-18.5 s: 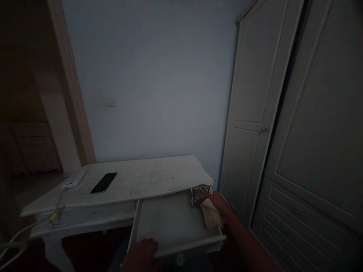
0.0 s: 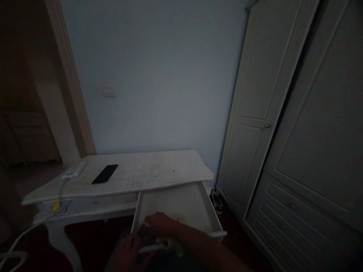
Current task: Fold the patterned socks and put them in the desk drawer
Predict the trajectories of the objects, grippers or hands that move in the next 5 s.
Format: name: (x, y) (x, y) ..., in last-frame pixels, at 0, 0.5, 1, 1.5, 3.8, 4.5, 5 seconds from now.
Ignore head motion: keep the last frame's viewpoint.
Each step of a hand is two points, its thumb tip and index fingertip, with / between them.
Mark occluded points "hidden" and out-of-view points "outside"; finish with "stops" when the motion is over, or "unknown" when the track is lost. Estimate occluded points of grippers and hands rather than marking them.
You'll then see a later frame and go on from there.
beige and brown patterned cloth: (154, 237) (168, 225) (161, 209) (182, 216) (179, 198) (154, 226) (188, 222)
left hand: (151, 250)/(141, 242) (152, 248)/(143, 238) (157, 247)/(148, 241) (156, 248)/(145, 245) (157, 248)/(145, 245) (154, 250)/(148, 239) (154, 250)/(143, 247)
right hand: (148, 232)/(148, 226) (176, 235)/(166, 224) (159, 209)/(156, 196) (187, 223)/(177, 207) (175, 197)/(175, 186) (154, 241)/(144, 240) (194, 231)/(190, 230)

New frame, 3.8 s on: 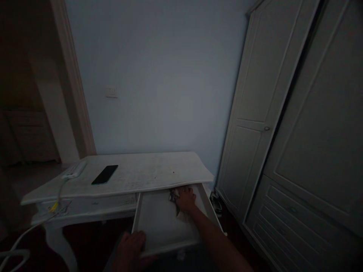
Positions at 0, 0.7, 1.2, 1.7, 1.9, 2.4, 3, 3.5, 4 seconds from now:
beige and brown patterned cloth: (179, 200) (153, 229) (188, 225) (174, 210) (169, 205) (172, 225) (159, 217) (173, 222) (187, 217)
left hand: (156, 252)/(144, 249) (153, 254)/(148, 242) (153, 253)/(142, 251) (153, 252)/(142, 250) (152, 252)/(142, 250) (154, 253)/(143, 250) (151, 247)/(148, 243) (173, 230)/(182, 209) (191, 218)/(195, 207)
right hand: (175, 199)/(175, 188) (153, 244)/(143, 242) (194, 234)/(190, 233) unknown

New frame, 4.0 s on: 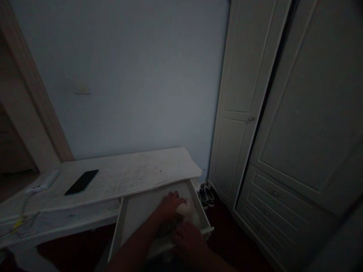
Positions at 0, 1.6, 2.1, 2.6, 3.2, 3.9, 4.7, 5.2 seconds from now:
beige and brown patterned cloth: (177, 214) (100, 252) (118, 254) (136, 257) (195, 234) (125, 228) (149, 215) (159, 220)
white desk drawer: (159, 218) (162, 217) (161, 211) (158, 211) (157, 214) (163, 208) (165, 216) (165, 214)
left hand: (181, 215)/(185, 203) (102, 249)/(102, 248) outside/(126, 251) (124, 271)/(145, 255) (210, 246)/(210, 243) (132, 234)/(139, 221) (154, 210)/(159, 196) (158, 226)/(162, 207)
right hand: (170, 253)/(173, 241) (169, 244)/(176, 233) (162, 238)/(169, 229) (191, 227)/(189, 212) (206, 219)/(198, 216) (165, 235)/(169, 227) (171, 249)/(173, 238) (167, 252)/(172, 237)

